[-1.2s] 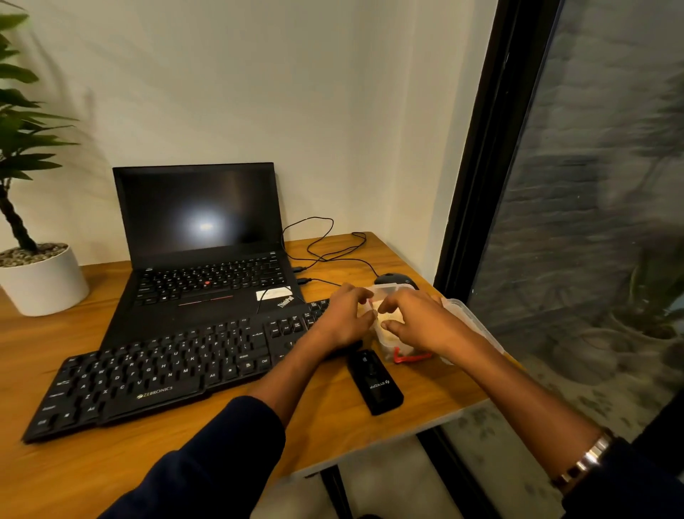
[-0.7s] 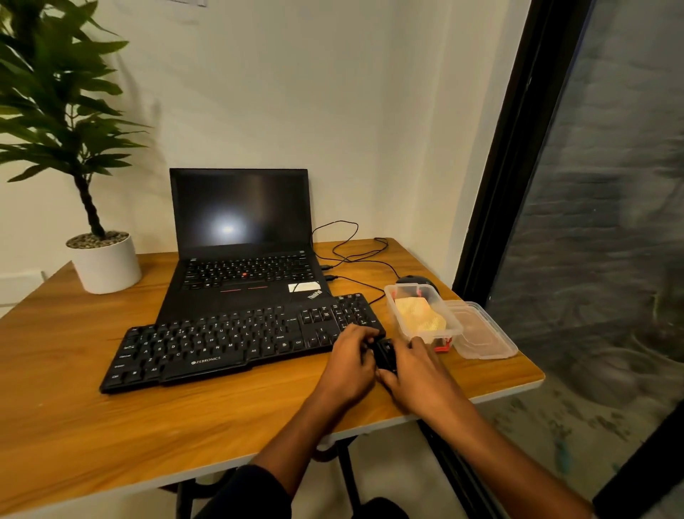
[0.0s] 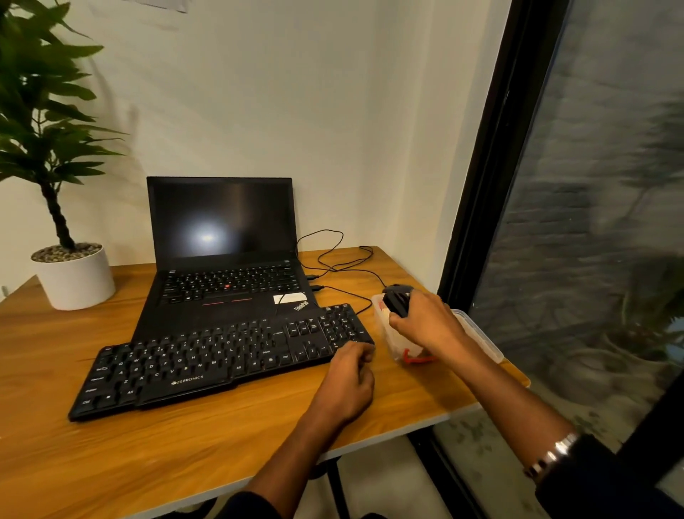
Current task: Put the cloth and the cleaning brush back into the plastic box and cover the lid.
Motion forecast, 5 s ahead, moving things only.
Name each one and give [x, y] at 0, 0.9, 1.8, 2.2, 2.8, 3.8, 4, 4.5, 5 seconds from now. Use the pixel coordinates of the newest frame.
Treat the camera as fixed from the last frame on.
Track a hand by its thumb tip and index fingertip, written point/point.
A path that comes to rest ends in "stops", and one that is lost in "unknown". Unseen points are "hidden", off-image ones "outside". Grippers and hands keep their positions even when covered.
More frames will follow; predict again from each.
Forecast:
black cleaning brush: [399, 302] [403, 322] stops
clear plastic lid: [473, 337] [473, 337] [473, 337] [470, 323] [419, 279] [417, 310] stops
left hand: [368, 365]/[377, 345] [387, 366]/[388, 339] [385, 366]/[388, 344] [384, 367]/[388, 344] [378, 361]/[387, 339] [378, 308]/[364, 296] [381, 299]/[368, 284] [381, 288]/[381, 300] [383, 292]/[384, 301]
right hand: [388, 310]/[405, 301] [412, 296]/[419, 296] [495, 344]/[495, 344] [476, 320]/[483, 329] [416, 290]/[416, 274] [428, 317]/[432, 303] [429, 320]/[433, 304] [432, 320]/[430, 307] [429, 319]/[427, 306]

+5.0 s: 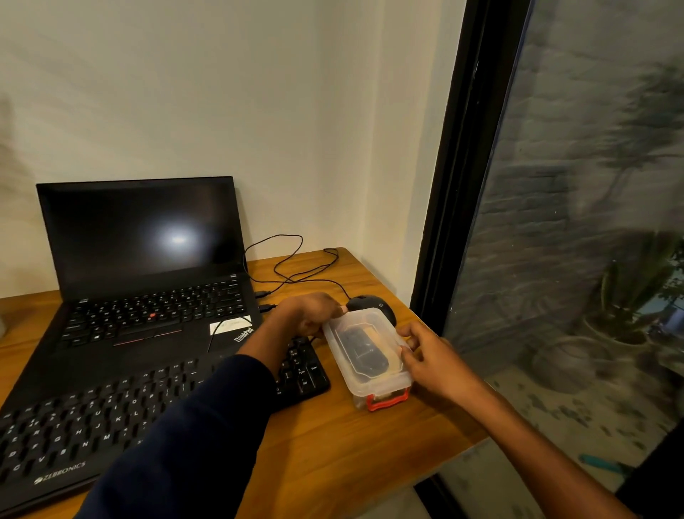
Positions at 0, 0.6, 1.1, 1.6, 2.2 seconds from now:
left hand: [342, 311]/[345, 320] [344, 312]/[348, 303] stops
right hand: [395, 345]/[392, 328] [395, 345]/[393, 327] [383, 426]/[371, 351] [392, 408]/[377, 361] [387, 380]/[377, 368]

